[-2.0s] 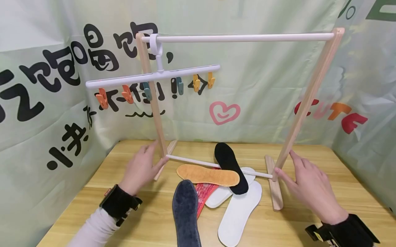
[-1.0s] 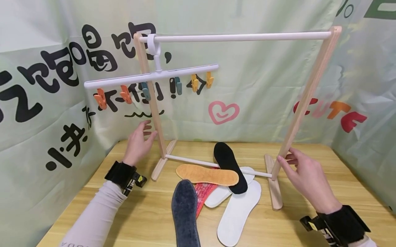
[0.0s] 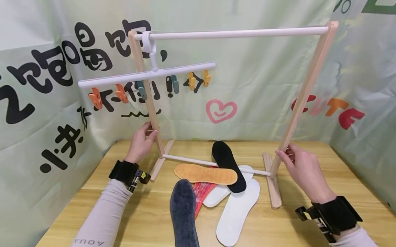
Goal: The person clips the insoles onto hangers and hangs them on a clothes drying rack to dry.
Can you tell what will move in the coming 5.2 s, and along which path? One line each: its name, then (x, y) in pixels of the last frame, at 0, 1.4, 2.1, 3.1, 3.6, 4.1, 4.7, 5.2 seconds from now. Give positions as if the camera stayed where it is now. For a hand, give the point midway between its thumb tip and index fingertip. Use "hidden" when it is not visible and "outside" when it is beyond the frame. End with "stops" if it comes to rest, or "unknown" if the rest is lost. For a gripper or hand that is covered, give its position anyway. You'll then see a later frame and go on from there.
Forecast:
left hand: (159, 127) (159, 129) (158, 132) (158, 132) (159, 132) (159, 132) (157, 135) (164, 149)
right hand: (284, 153) (283, 147) (282, 142) (281, 141) (282, 141) (280, 141) (285, 143) (270, 145)

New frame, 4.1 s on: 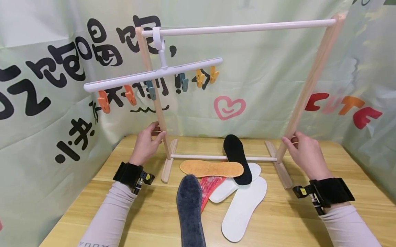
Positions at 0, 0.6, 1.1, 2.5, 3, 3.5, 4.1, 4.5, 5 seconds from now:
left hand: (167, 128) (165, 131) (172, 144) (180, 185) (181, 188) (181, 191) (178, 193) (179, 193) (181, 196)
right hand: (289, 139) (294, 142) (279, 144) (228, 176) (219, 184) (216, 188) (216, 192) (211, 193) (208, 196)

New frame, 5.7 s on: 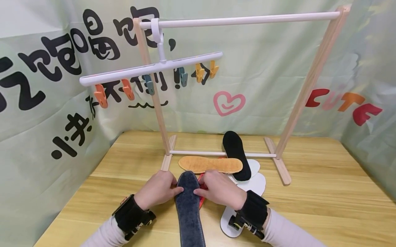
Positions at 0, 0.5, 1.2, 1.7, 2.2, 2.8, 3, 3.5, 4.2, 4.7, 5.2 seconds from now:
dark gray plush insole: (189, 210) (190, 210) (189, 211) (190, 210) (189, 209) (192, 204) (192, 202) (191, 199) (190, 197) (190, 195) (188, 193)
left hand: (181, 193) (181, 192) (181, 193) (182, 193) (182, 193) (181, 187) (181, 184) (181, 179) (181, 176) (181, 173) (182, 170)
right hand: (203, 195) (201, 194) (201, 193) (198, 190) (198, 189) (199, 181) (200, 178) (201, 174) stops

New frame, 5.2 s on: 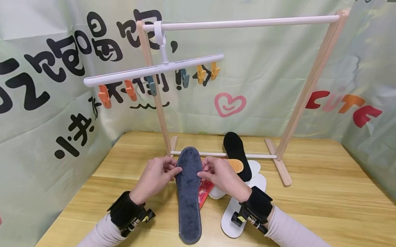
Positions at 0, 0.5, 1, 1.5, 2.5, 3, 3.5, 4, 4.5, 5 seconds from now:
dark gray plush insole: (189, 193) (188, 193) (187, 192) (180, 184) (162, 168) (153, 163) (147, 159) (141, 157) (139, 156) (137, 155)
left hand: (183, 170) (182, 170) (181, 168) (175, 162) (154, 150) (144, 145) (136, 141) (130, 138) (126, 138) (123, 138)
right hand: (203, 174) (203, 174) (201, 173) (197, 169) (175, 141) (154, 130) (137, 117) (120, 109) (108, 98) (98, 90)

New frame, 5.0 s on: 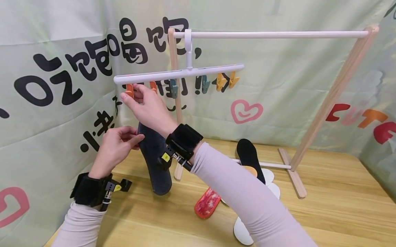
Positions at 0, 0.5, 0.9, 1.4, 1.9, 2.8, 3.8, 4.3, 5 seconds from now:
white hanger with colored clips: (188, 73) (188, 72) (190, 72) (194, 72) (200, 72) (205, 72) stops
dark gray plush insole: (156, 154) (155, 154) (155, 153) (155, 153) (155, 152) (157, 151) (160, 149) stops
right hand: (128, 90) (128, 91) (131, 93) (135, 95) (143, 96) (149, 96) (151, 97) stops

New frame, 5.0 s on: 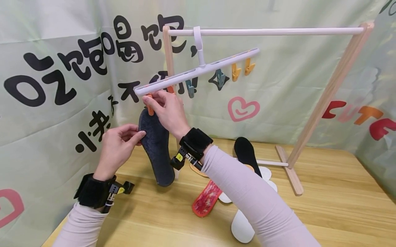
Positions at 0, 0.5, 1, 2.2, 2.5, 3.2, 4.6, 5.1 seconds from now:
dark gray plush insole: (157, 146) (156, 145) (156, 143) (157, 133) stops
left hand: (146, 132) (145, 131) (147, 131) (152, 125) (163, 131) (186, 151) (210, 167) (214, 172)
right hand: (147, 98) (146, 99) (150, 100) (190, 116) (201, 122) (215, 140) (227, 154) (224, 154)

